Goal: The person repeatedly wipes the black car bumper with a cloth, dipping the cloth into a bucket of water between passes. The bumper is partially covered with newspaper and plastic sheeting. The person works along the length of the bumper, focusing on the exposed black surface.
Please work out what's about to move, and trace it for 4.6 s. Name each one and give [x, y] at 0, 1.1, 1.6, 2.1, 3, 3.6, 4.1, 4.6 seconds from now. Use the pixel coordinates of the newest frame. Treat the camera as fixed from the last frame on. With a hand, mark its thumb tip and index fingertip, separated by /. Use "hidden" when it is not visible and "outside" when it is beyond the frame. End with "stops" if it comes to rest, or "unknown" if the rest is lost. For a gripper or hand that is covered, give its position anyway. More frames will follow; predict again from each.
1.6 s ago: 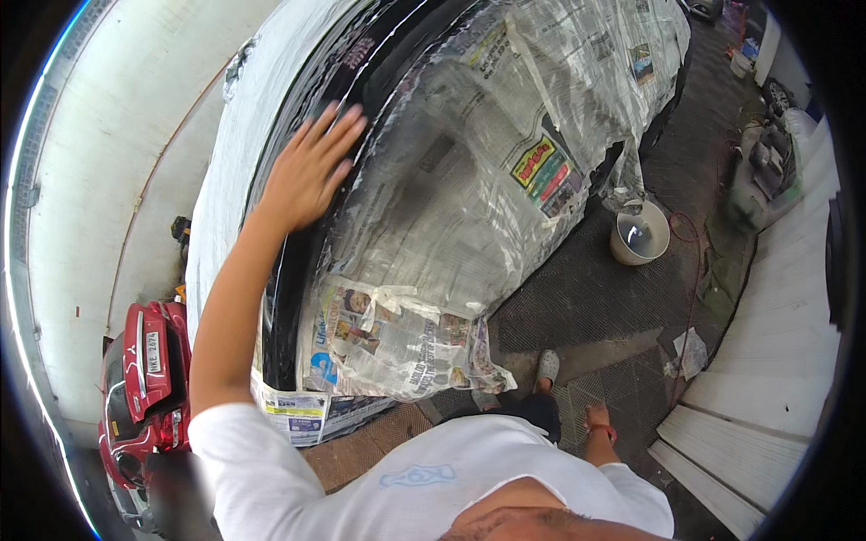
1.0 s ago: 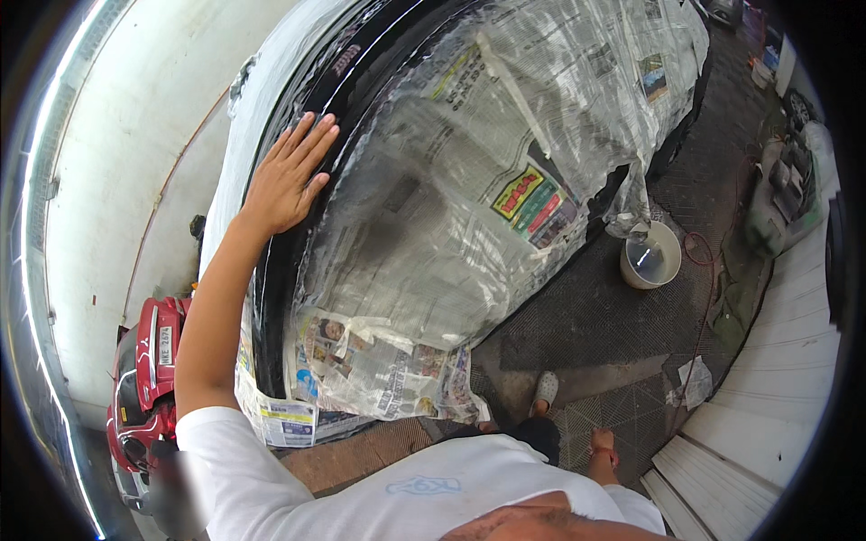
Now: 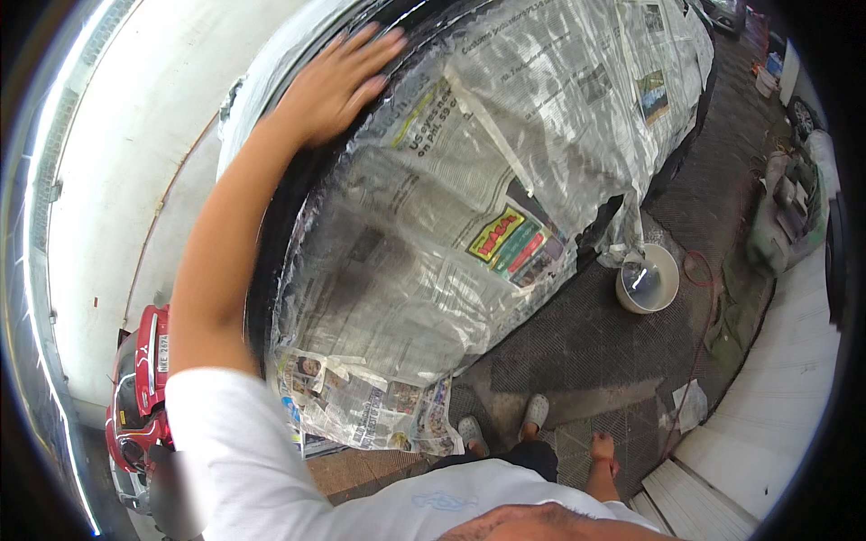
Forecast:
dark grey sanding pad: hidden hidden hidden hidden [257, 357] [258, 410] [260, 387] [254, 384]
left hand: [385, 82]/[401, 42] [405, 58]/[423, 24] [338, 131]/[348, 87] [270, 353]/[259, 319] [279, 367]/[256, 346] [269, 408]/[251, 398] [275, 393]/[255, 377] [268, 383]/[249, 369]
right hand: [595, 434]/[599, 434] [603, 429]/[608, 430] [617, 409]/[618, 413] [609, 446]/[607, 455] [574, 422]/[580, 417] [551, 416]/[560, 407] [571, 444]/[576, 433] [548, 449]/[557, 437]

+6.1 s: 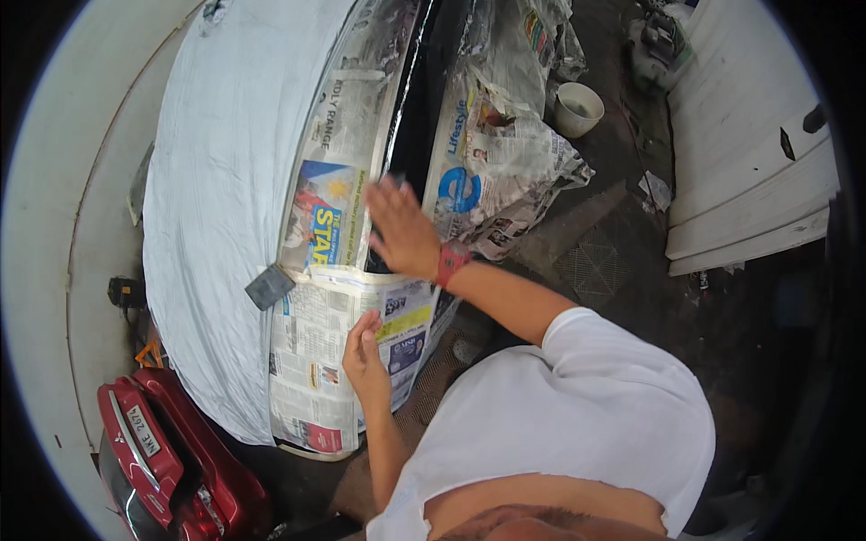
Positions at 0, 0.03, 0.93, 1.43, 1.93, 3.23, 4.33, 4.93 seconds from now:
dark grey sanding pad: [391, 189] [390, 205] [408, 173] [413, 148] [415, 136] outside [433, 9] [419, 121]
left hand: [368, 330]/[369, 312] [373, 329]/[375, 312] [377, 312]/[379, 297] [374, 318]/[375, 304] [384, 303]/[384, 288] [429, 248]/[405, 203] [424, 250]/[407, 212] [425, 243]/[398, 197]
right hand: [372, 217]/[372, 174] [376, 233]/[372, 190] [377, 212]/[396, 168] [379, 184]/[400, 135] [382, 157]/[403, 110] outside [411, 30]/outside [397, 159]/[396, 110]

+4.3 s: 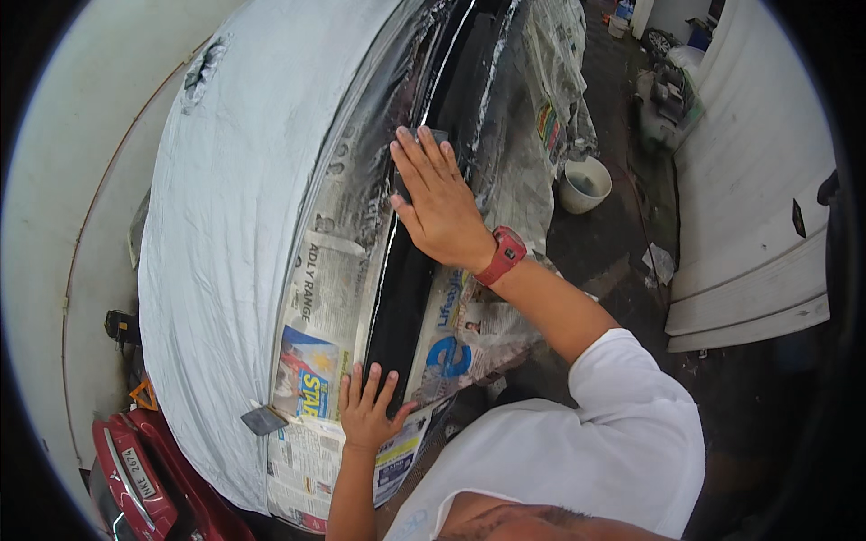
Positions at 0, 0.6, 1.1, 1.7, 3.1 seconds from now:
dark grey sanding pad: [428, 143] [407, 299] [413, 253] [458, 100] [406, 296]
left hand: [411, 403]/[394, 374] [409, 413]/[383, 372] [405, 410]/[378, 366] [408, 407]/[378, 363] [405, 417]/[372, 380]
right hand: [400, 175]/[403, 126] [382, 335]/[380, 289] [390, 281]/[403, 236] [413, 141]/[435, 100] [387, 330]/[394, 282]

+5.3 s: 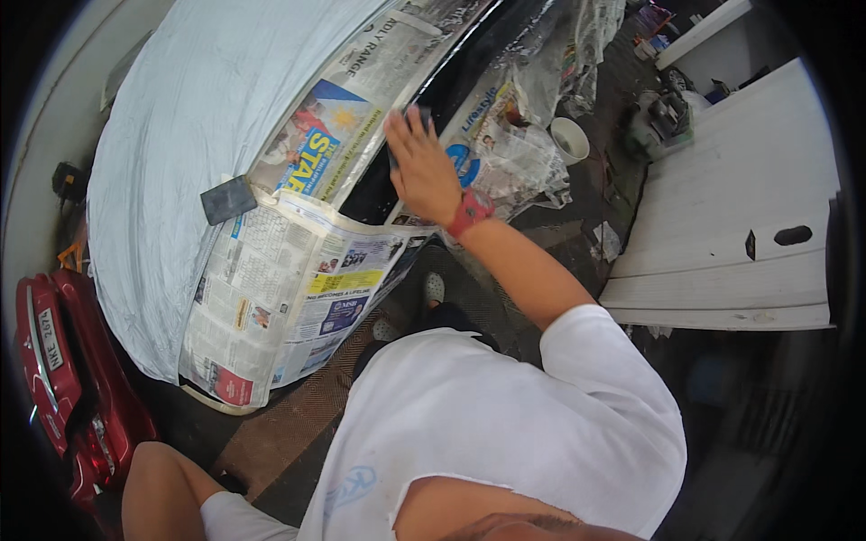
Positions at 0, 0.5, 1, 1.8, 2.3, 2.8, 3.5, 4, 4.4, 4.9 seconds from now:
dark grey sanding pad: [411, 130] [380, 189] [393, 157] [383, 162] [396, 216] [354, 176] [453, 29] outside outside [471, 10]
right hand: [391, 148]/[387, 104] [387, 202]/[363, 161] [391, 187]/[375, 139] [374, 208]/[360, 165] [443, 209]/[449, 182] [526, 328]/[528, 328] [537, 293]/[537, 291] [528, 318]/[527, 320] [535, 305]/[532, 306] [535, 289]/[531, 291]

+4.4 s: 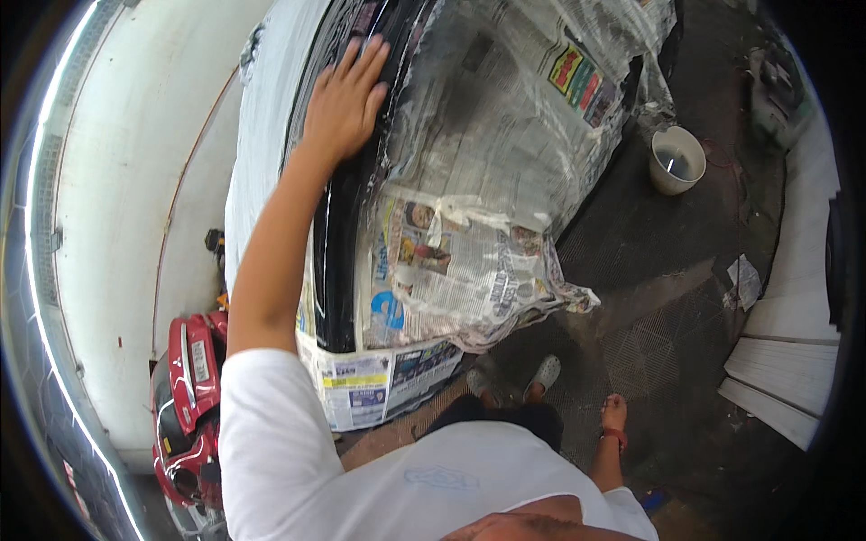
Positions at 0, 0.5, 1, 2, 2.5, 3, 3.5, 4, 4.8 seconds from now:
dark grey sanding pad: [363, 53] [347, 143] [346, 158] [339, 268] [334, 240] [340, 264] [335, 303] [333, 339] [368, 366]
left hand: [377, 97]/[379, 56] [368, 190]/[362, 152] [366, 205]/[362, 166] [362, 304]/[357, 275] [370, 271]/[352, 239] [372, 294]/[349, 263] [363, 330]/[343, 300] [361, 354]/[339, 330] [335, 384]/[376, 352]
right hand: [610, 399]/[608, 398] [609, 382]/[607, 383] [593, 394]/[591, 395] [595, 390]/[595, 390] [595, 385]/[597, 386] [570, 406]/[572, 404] [545, 402]/[549, 401] [570, 404]/[574, 403] [360, 384]/[377, 340]

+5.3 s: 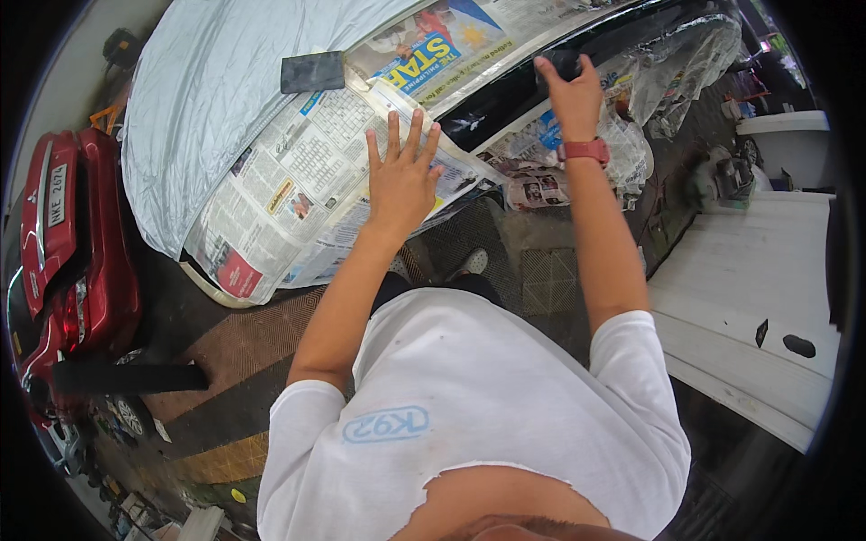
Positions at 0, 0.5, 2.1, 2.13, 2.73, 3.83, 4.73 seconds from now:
dark grey sanding pad: [560, 69] [470, 125] [467, 140] [463, 143] [520, 93] [510, 87] [455, 147]
left hand: [438, 168]/[437, 127] [433, 167]/[433, 126] [432, 176]/[433, 130] [433, 176]/[433, 129] [426, 176]/[428, 128] [415, 177]/[416, 126] [384, 178]/[414, 132]
right hand: [536, 59]/[556, 64] [456, 114]/[475, 117] [461, 122]/[483, 128] [454, 128]/[476, 132] [500, 83]/[522, 93] [484, 117]/[490, 73] [427, 153]/[472, 127]

